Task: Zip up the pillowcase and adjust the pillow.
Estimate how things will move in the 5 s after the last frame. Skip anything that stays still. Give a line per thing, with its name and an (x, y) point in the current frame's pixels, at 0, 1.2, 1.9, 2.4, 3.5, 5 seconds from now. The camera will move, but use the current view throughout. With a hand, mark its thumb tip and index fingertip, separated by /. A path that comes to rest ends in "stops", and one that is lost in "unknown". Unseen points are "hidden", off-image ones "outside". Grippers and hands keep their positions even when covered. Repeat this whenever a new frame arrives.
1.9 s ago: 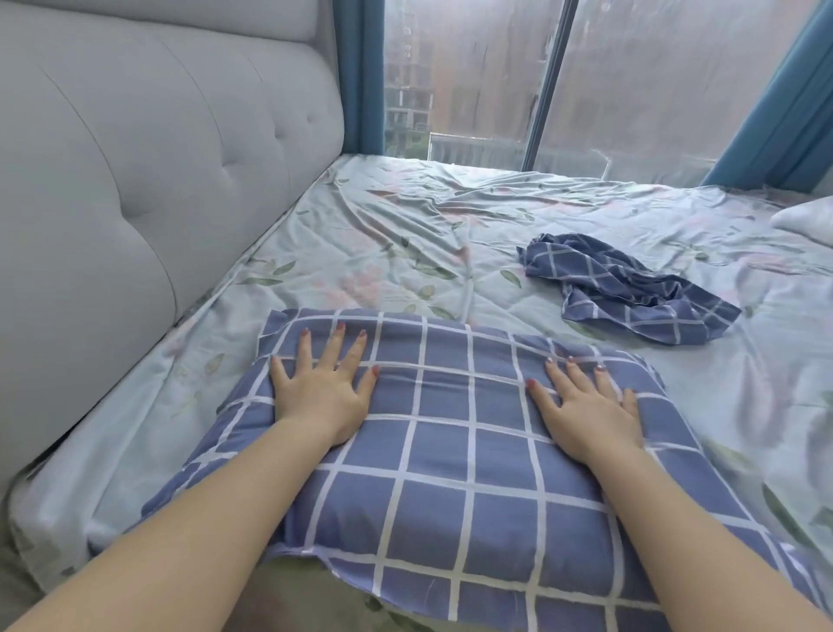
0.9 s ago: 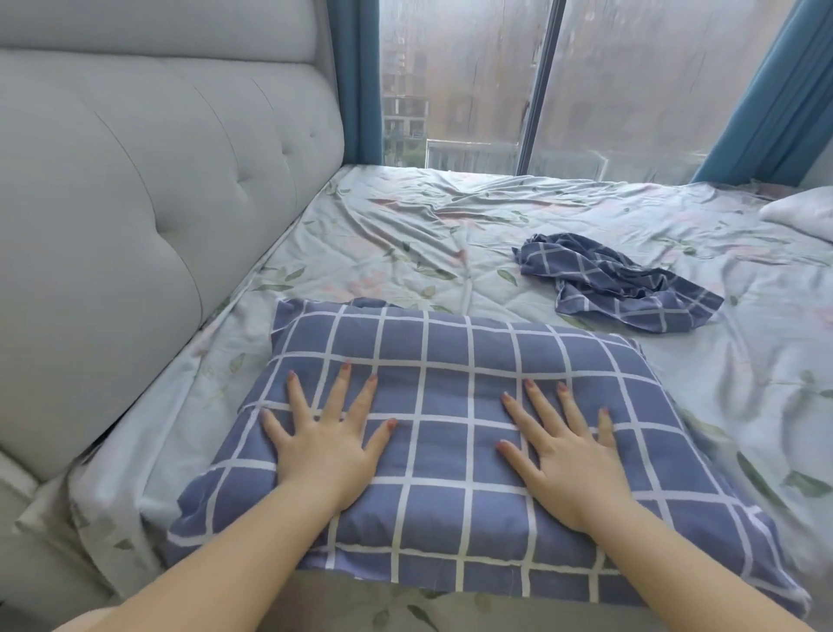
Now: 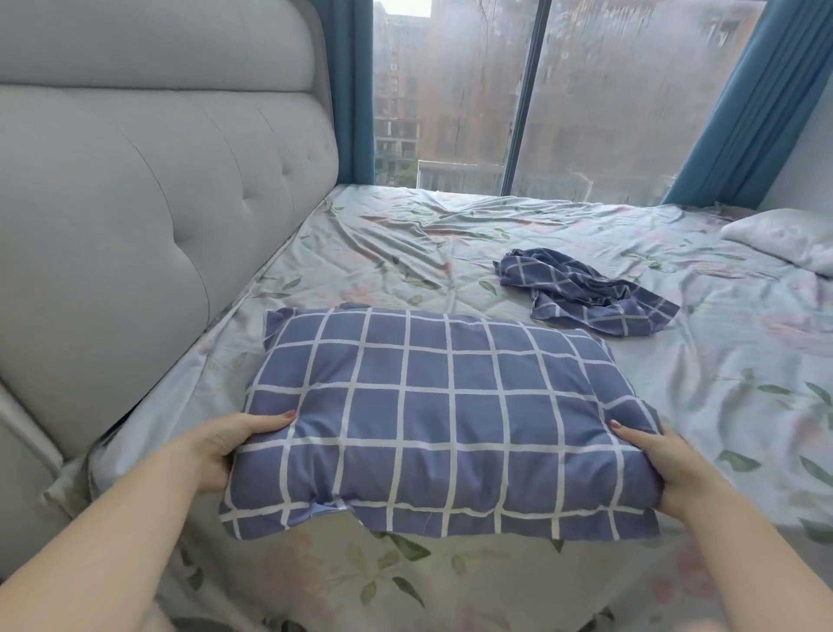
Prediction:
blue checked pillow: (442, 417) (470, 376) (448, 405) (446, 409) (447, 412) (345, 383)
left hand: (304, 424)/(301, 432) (313, 389)/(320, 395) (298, 396)/(301, 421) (278, 386)/(275, 407) (285, 433)/(271, 456) (200, 371)/(201, 391)
right hand: (604, 425)/(602, 417) (599, 338)/(587, 327) (336, 399)/(331, 383) (303, 428)/(293, 394) (299, 430)/(290, 410) (448, 325)/(447, 320)

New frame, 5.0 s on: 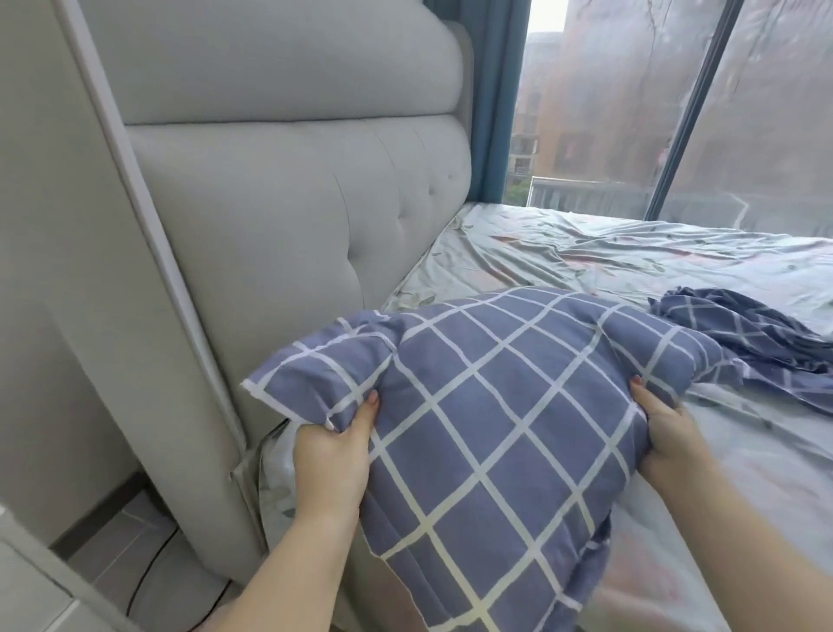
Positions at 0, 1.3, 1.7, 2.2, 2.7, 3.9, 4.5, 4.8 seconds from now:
blue checked pillow: (501, 424) (397, 357) (394, 364) (391, 369) (407, 351) (393, 360) (402, 340) (402, 340)
left hand: (376, 392)/(376, 413) (379, 371)/(317, 352) (441, 318)/(442, 286) (455, 311)/(467, 281) (454, 266)/(458, 243) (375, 358)/(384, 308) (529, 408)/(501, 371) (605, 412)/(596, 395)
right hand: (626, 377)/(621, 369) (430, 400)/(433, 358) (449, 393)/(453, 353) (471, 354)/(488, 333) (464, 277)/(473, 266) (453, 428)/(476, 399) (572, 449)/(591, 413) (664, 405)/(688, 394)

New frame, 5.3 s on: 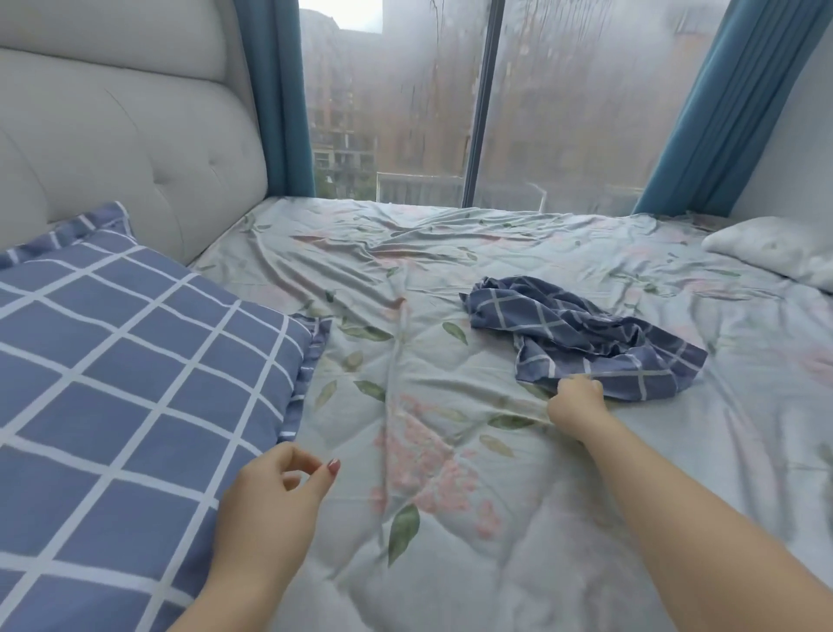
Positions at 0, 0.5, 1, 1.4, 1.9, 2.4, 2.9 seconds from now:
crumpled blue checked pillowcase: (583, 341) (438, 475) (433, 523) (401, 541) (304, 532) hidden hidden
left hand: (337, 457)/(325, 481) (331, 457)/(385, 542) (354, 551)/(348, 569) (438, 555)/(351, 433) outside/(90, 579) unknown
right hand: (565, 396)/(565, 388) (470, 477)/(371, 602) (563, 486)/(501, 480) (425, 472)/(364, 535) outside/(162, 602) unknown

